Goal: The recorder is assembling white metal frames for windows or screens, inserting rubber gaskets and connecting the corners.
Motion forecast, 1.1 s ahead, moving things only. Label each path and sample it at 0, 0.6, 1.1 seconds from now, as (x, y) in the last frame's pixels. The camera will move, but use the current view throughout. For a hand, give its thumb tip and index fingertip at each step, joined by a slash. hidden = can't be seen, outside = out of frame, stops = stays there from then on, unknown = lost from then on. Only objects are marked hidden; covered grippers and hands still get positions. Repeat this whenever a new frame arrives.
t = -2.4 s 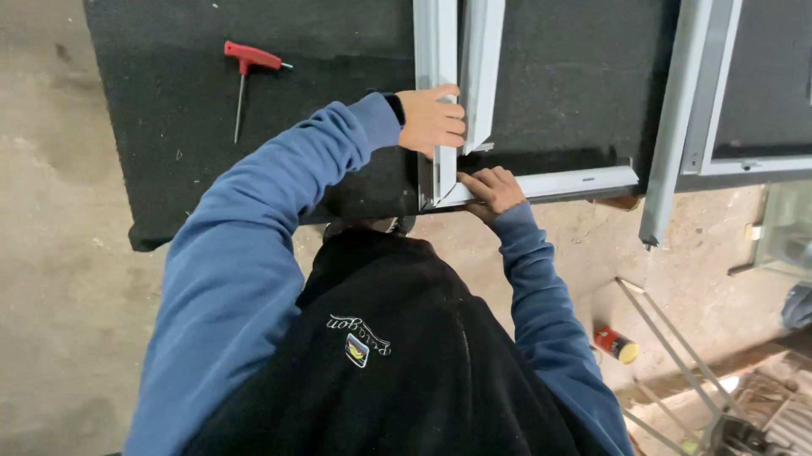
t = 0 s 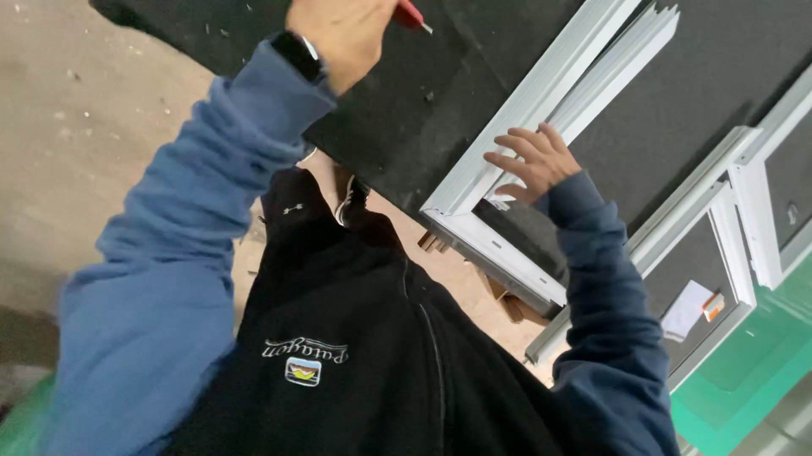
red T-handle hex key: (405, 13) (395, 221) (401, 212)
left hand: (379, 8)/(393, 2) (403, 225)/(402, 214) (409, 219)/(410, 204)
right hand: (498, 187)/(490, 152) (488, 194)/(468, 161) (486, 207)/(475, 165)

